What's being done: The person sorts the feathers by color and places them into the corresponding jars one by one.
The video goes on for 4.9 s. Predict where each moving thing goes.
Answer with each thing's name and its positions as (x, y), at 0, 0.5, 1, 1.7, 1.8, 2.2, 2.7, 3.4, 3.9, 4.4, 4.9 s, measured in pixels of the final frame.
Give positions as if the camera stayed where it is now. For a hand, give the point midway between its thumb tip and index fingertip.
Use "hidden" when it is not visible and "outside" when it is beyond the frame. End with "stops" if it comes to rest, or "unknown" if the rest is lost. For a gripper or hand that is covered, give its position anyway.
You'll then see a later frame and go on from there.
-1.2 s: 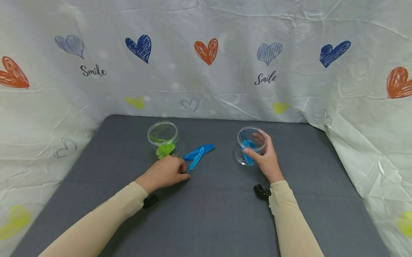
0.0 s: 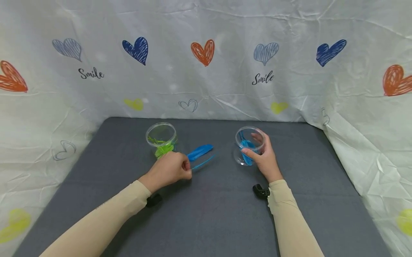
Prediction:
narrow blue feather: (203, 163) (215, 136) (236, 134) (249, 141) (250, 141) (249, 144) hidden hidden hidden hidden hidden
left hand: (176, 171) (184, 148) (204, 136) (223, 135) (225, 135) (230, 133) (223, 130) (191, 146) (176, 159) stops

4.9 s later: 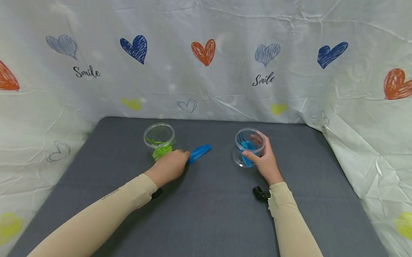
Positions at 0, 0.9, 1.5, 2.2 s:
wide blue feather: (199, 152) (206, 145) (223, 130) (249, 140)
left hand: (175, 160) (179, 147) (192, 131) (217, 132)

